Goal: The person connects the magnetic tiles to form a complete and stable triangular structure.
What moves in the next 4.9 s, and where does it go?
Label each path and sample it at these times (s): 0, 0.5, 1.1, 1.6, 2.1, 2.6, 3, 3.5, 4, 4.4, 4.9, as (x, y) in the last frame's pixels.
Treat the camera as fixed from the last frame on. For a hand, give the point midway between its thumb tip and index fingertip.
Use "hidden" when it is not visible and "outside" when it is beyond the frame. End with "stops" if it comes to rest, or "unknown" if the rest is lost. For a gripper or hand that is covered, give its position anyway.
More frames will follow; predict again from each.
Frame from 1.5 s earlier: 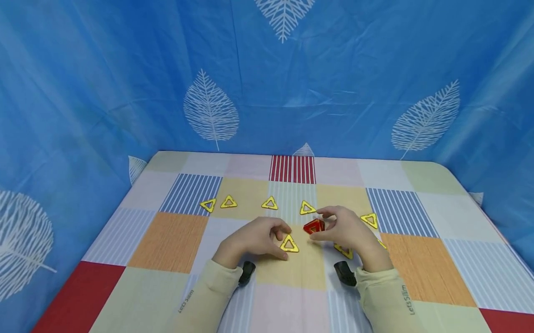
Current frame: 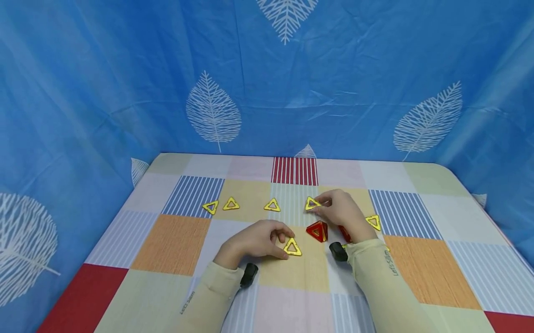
yellow triangular magnetic tile: (312, 204) (314, 213) (304, 241) (295, 239) stops
yellow triangular magnetic tile: (272, 205) (272, 205) (272, 205) (272, 205) (272, 205) (272, 205) (272, 206) (272, 206) (275, 210) (278, 221) (283, 230)
left hand: (293, 249) (292, 246) (291, 245) (291, 244) (288, 244) (275, 217) (272, 206) (272, 207) (276, 211) (281, 219) (285, 229)
right hand: (316, 207) (317, 214) (306, 242) (297, 241) stops

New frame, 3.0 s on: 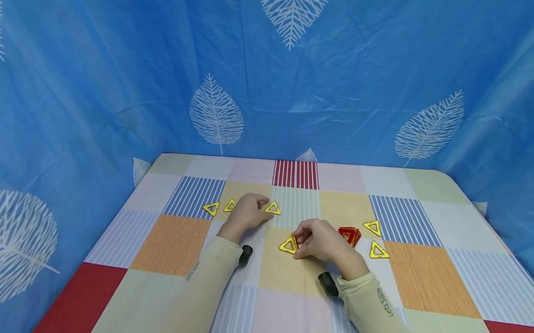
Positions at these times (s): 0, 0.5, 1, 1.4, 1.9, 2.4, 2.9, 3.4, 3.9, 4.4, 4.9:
yellow triangular magnetic tile: (273, 209) (273, 209) (276, 214) (280, 225) (284, 233) (285, 238) (285, 238) (282, 242) stops
left hand: (273, 209) (273, 210) (277, 214) (282, 222) (286, 232) (287, 239) (288, 240) (286, 243) (288, 248) stops
right hand: (295, 249) (295, 249) (294, 249) (295, 249) (294, 246) (293, 245) (293, 245) (298, 239) (344, 211) (384, 222) (378, 225)

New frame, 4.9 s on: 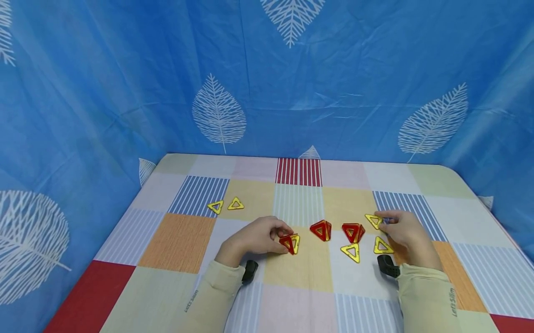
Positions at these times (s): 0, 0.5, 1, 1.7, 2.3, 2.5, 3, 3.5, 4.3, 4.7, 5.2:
yellow triangular magnetic tile: (290, 244) (290, 244) (291, 244) (291, 242) (291, 242) (291, 241) (290, 239) (291, 233) (298, 220) stops
yellow triangular magnetic tile: (374, 220) (373, 218) (363, 207) (322, 221) (306, 239) (299, 240) (295, 237) hidden hidden hidden hidden
left hand: (292, 245) (292, 244) (292, 244) (293, 242) (293, 242) (292, 242) (292, 241) (290, 234) (236, 202) (219, 204) (218, 205)
right hand: (382, 222) (380, 221) (366, 207) (326, 223) (310, 240) (304, 242) (295, 242) (293, 238) (301, 221) stops

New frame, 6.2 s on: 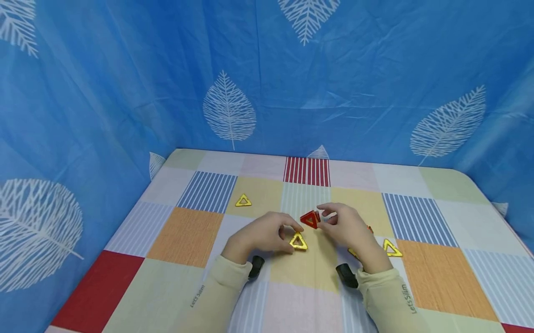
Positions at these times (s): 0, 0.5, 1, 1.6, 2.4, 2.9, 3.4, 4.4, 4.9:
yellow triangular magnetic tile: (390, 249) (390, 249) (390, 249) (389, 247) (377, 241) (378, 238) (376, 236) (378, 240) (391, 230)
right hand: (321, 216) (355, 218) (386, 240) (392, 251) (386, 245) (384, 243) (381, 235) (376, 237) (382, 227)

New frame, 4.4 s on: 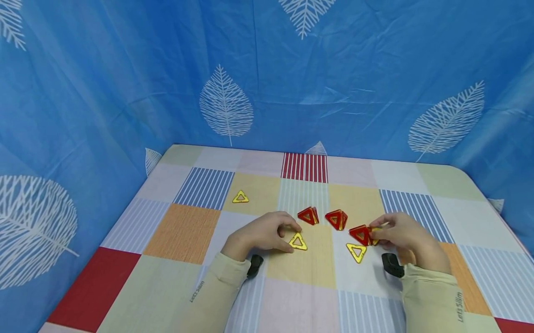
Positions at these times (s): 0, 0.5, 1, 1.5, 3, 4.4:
yellow triangular magnetic tile: (375, 237) (388, 227) (371, 211) (342, 222) (304, 238) (299, 238)
left hand: (300, 243) (300, 243) (299, 243) (300, 243) (291, 235) (250, 204)
right hand: (373, 234) (379, 224) (365, 212) (337, 225) (304, 245) (298, 245)

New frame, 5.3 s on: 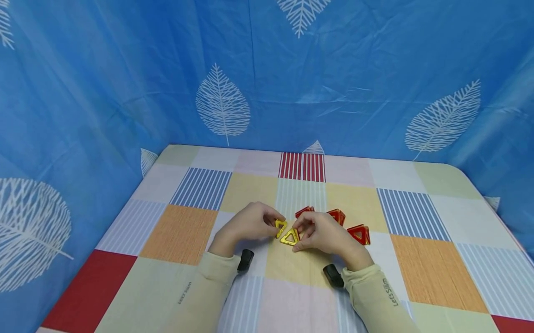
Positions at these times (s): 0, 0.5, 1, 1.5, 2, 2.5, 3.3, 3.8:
yellow triangular magnetic tile: (280, 228) (288, 232) (289, 231) (290, 238) stops
left hand: (284, 228) (291, 233) (292, 234) stops
right hand: (295, 242) (295, 240) (298, 239) (320, 232) (364, 242) (367, 237) (364, 233) (363, 230)

